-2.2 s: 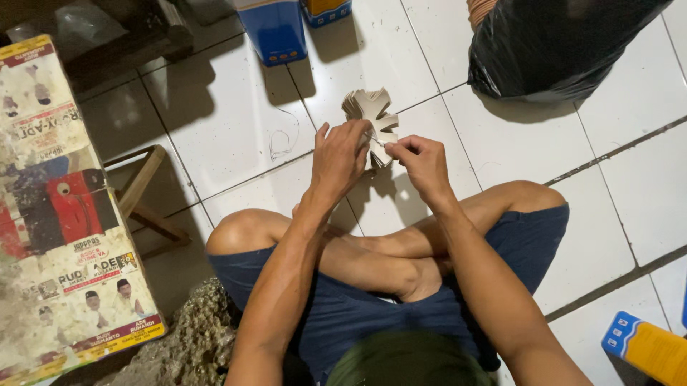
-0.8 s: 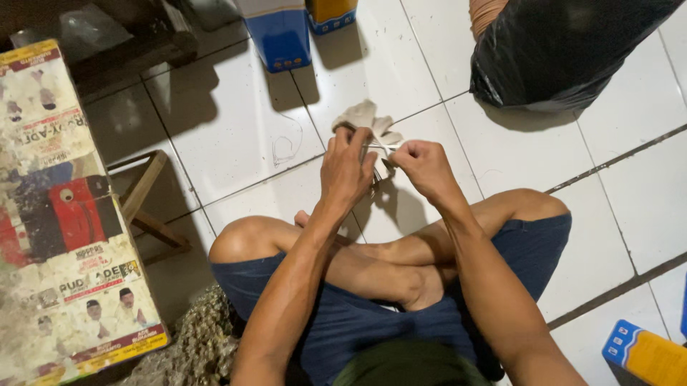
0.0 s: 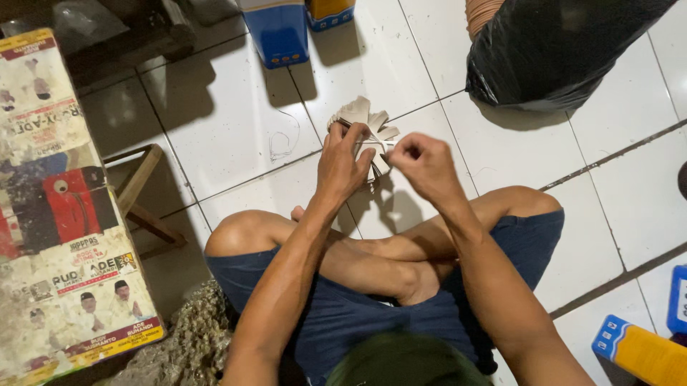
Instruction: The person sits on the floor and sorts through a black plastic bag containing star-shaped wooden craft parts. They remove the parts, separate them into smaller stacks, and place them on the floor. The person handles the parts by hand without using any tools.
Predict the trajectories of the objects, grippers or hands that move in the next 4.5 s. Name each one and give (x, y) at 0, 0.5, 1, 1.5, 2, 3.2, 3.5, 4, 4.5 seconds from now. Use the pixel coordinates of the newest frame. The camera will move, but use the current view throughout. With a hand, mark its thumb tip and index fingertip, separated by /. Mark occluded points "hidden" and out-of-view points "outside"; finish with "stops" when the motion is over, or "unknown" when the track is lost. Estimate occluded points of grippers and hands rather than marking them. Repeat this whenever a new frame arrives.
stack of beige fan-shaped cutouts: (364, 130) (363, 130) (370, 137) (354, 140) (347, 143) (275, 120) (307, 116) (351, 116) (343, 116)
stack of beige fan-shaped cutouts: hidden hidden hidden (382, 168) (382, 168) (355, 160) (352, 206) (345, 213) (345, 213)
thin white string: (380, 143) (378, 146) (418, 118) hidden hidden hidden hidden hidden hidden
left hand: (373, 152)/(366, 134) (373, 155)/(363, 129) (373, 157)/(364, 138) (356, 153)/(354, 157) (348, 150)/(353, 154) (276, 132)/(283, 135) (313, 131)/(318, 123) (360, 133)/(361, 134) (347, 135)/(336, 117)
right hand: (392, 154)/(394, 157) (391, 152)/(395, 158) (441, 130)/(440, 135) (400, 145)/(396, 129) (397, 148)/(395, 135) (347, 165)/(377, 135) (350, 209)/(358, 167) (364, 153)/(369, 128) (368, 132)/(367, 109)

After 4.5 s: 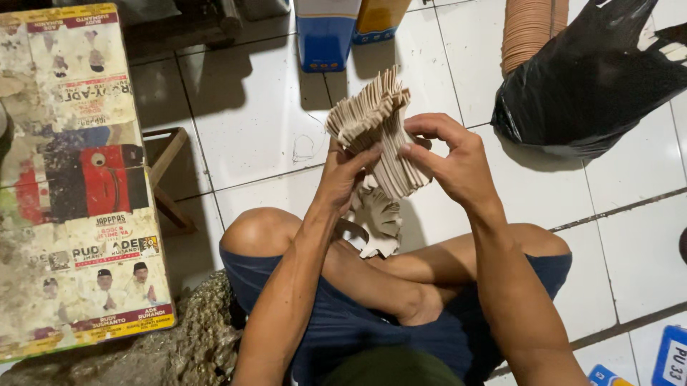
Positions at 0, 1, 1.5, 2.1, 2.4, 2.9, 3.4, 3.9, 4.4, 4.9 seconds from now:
stack of beige fan-shaped cutouts: (378, 131) (366, 141) (368, 143) (367, 146) (365, 144) (365, 146) (365, 145) stops
left hand: (378, 149)/(368, 130) (371, 154)/(370, 145) stops
right hand: (403, 151)/(405, 129) (385, 159)/(392, 147) (390, 157)/(392, 150) (387, 164)/(392, 147) (391, 161)/(389, 146) (387, 164)/(392, 150) (400, 158)/(393, 147) (385, 167)/(390, 148) (392, 160)/(387, 144) (385, 168)/(390, 151)

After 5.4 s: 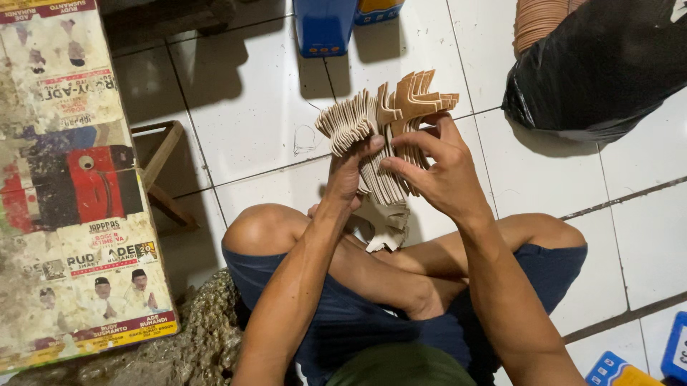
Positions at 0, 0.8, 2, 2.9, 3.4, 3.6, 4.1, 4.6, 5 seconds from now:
right hand: (386, 165)/(395, 142) (395, 160)/(396, 142) (382, 168)/(389, 141) (383, 169)/(389, 144) (397, 158)/(405, 131) (400, 158)/(397, 138) (379, 171)/(385, 149) (390, 158)/(393, 142) (379, 175)/(391, 150)

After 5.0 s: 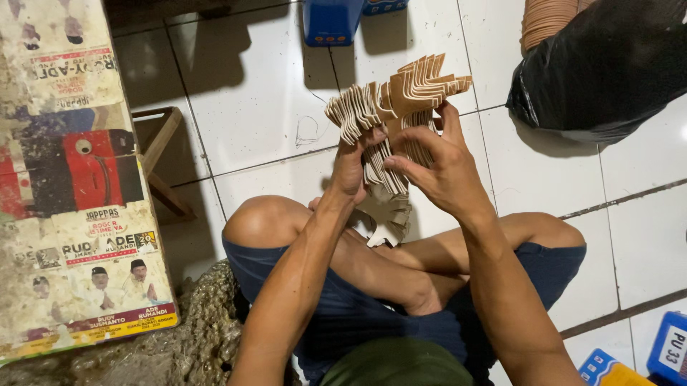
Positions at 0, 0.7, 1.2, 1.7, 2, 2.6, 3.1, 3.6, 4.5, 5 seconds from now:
stack of beige fan-shaped cutouts: (365, 129) (365, 129) (350, 128) (328, 112) (350, 128) (447, 140) (443, 149) (416, 148) (414, 140) (388, 138)
stack of beige and brown star-shaped cutouts: (421, 103) (420, 105) (420, 102) (397, 49) (395, 58) (403, 65) stops
left hand: (373, 132)/(381, 127) (378, 137)/(382, 125) (358, 135)/(364, 132) (315, 120)/(320, 60) (354, 132)/(367, 99) (380, 133)/(367, 116) (410, 168)/(409, 156) (416, 164)/(416, 166) (409, 172)/(411, 156) (393, 163)/(393, 164)
right hand: (384, 169)/(397, 143) (406, 154)/(417, 128) (424, 128)/(439, 101) (406, 83)/(405, 67) (411, 92)/(405, 77) (455, 155)/(450, 144) (461, 165)/(437, 162) (427, 174)/(443, 150) (432, 178)/(442, 140) (414, 174)/(428, 138)

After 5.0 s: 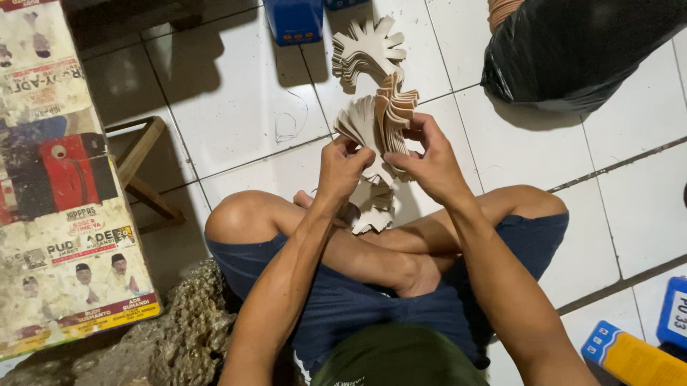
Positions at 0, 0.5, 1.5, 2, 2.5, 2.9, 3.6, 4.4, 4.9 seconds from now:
stack of beige fan-shaped cutouts: (362, 127) (370, 127) (354, 132) (382, 151) (361, 189) (354, 183) (394, 145) (360, 91) (352, 91)
stack of beige and brown fan-shaped cutouts: (395, 116) (402, 117) (459, 99) (471, 119) stops
left hand: (369, 150)/(370, 151) (383, 149)/(381, 138) (354, 144)/(358, 151) (379, 166)/(371, 155) (314, 160)/(286, 152) (309, 164)/(283, 158) (334, 137)/(327, 122) (365, 100)/(392, 83) (359, 103)/(389, 72)
right hand: (386, 157)/(397, 121) (398, 149)/(405, 117) (453, 133)/(455, 114) (407, 151)/(405, 137) (369, 197)/(387, 166) (355, 206)/(365, 179) (388, 169)/(409, 150) (375, 118)/(378, 97) (369, 125)/(376, 100)

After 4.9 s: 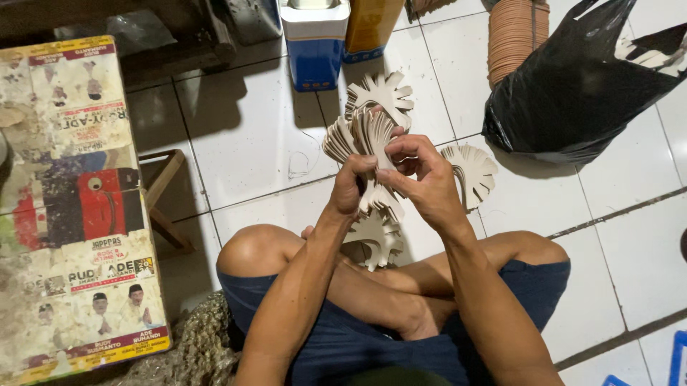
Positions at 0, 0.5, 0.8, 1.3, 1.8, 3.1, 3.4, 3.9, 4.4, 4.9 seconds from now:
stack of beige fan-shaped cutouts: (365, 145) (368, 148) (371, 150) (385, 154) (393, 153) (392, 150) (402, 152) stops
left hand: (372, 156)/(399, 129) (371, 162)/(396, 139) (371, 153)/(395, 156) (381, 154)/(400, 145) (391, 154)/(401, 151) (384, 148)/(396, 135) (394, 144)/(405, 137) (389, 145)/(400, 128) (380, 137)/(383, 114) (383, 142)/(401, 127)
right hand: (380, 176)/(387, 154) (390, 170)/(393, 153) (405, 163)/(401, 153) (411, 170)/(418, 137) (397, 179)/(401, 160) (403, 164)/(411, 131) (392, 177)/(399, 162) (393, 178)/(401, 163) (405, 168)/(422, 123) (388, 180)/(397, 162)

